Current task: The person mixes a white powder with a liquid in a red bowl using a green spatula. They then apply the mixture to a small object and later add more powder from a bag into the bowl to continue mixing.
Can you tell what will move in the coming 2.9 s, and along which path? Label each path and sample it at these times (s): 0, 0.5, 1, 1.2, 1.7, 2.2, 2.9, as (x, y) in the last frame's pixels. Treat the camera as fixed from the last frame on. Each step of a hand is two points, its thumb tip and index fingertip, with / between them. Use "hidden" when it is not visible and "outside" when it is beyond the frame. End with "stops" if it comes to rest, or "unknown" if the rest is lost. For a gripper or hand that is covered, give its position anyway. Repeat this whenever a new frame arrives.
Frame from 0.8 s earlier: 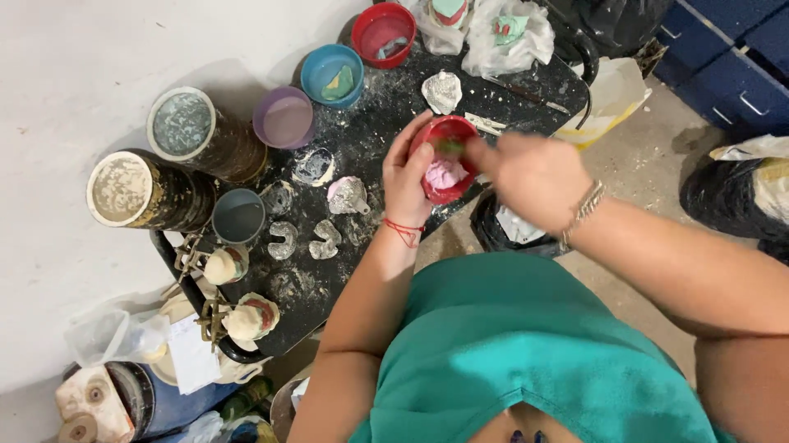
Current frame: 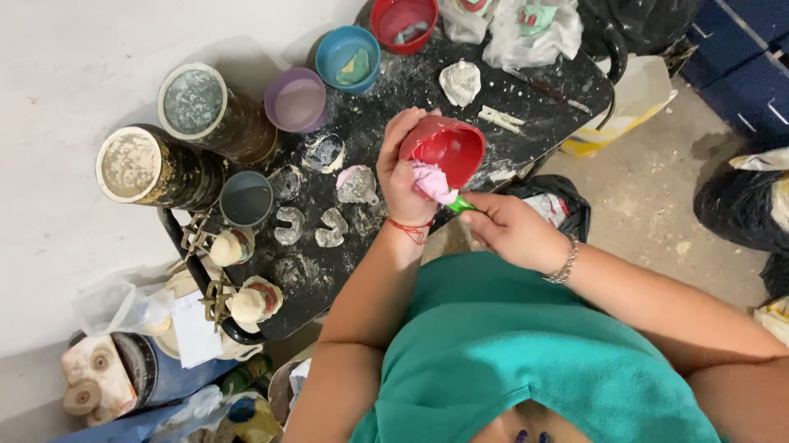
red mixing bowl: (444, 151) (451, 177) (431, 169) stops
green spatula: (451, 199) (513, 165) (511, 151) (494, 149) (478, 148) (475, 159) (493, 162)
U-shaped metal dental impression tray: (290, 225) (290, 225) (290, 225) (290, 225) (291, 221) (406, 182) (447, 186)
left hand: (402, 163)/(414, 116) (417, 163)/(428, 148) (394, 217)/(392, 205) (347, 237)/(343, 245) (308, 227)/(289, 225) (401, 201)/(392, 183) (475, 215)/(421, 156)
right hand: (466, 217)/(453, 214) (521, 182)/(509, 186) (517, 165)/(508, 166) (503, 162)/(495, 165) (487, 161)/(483, 166) (458, 182)/(456, 160) (473, 182)/(491, 192)

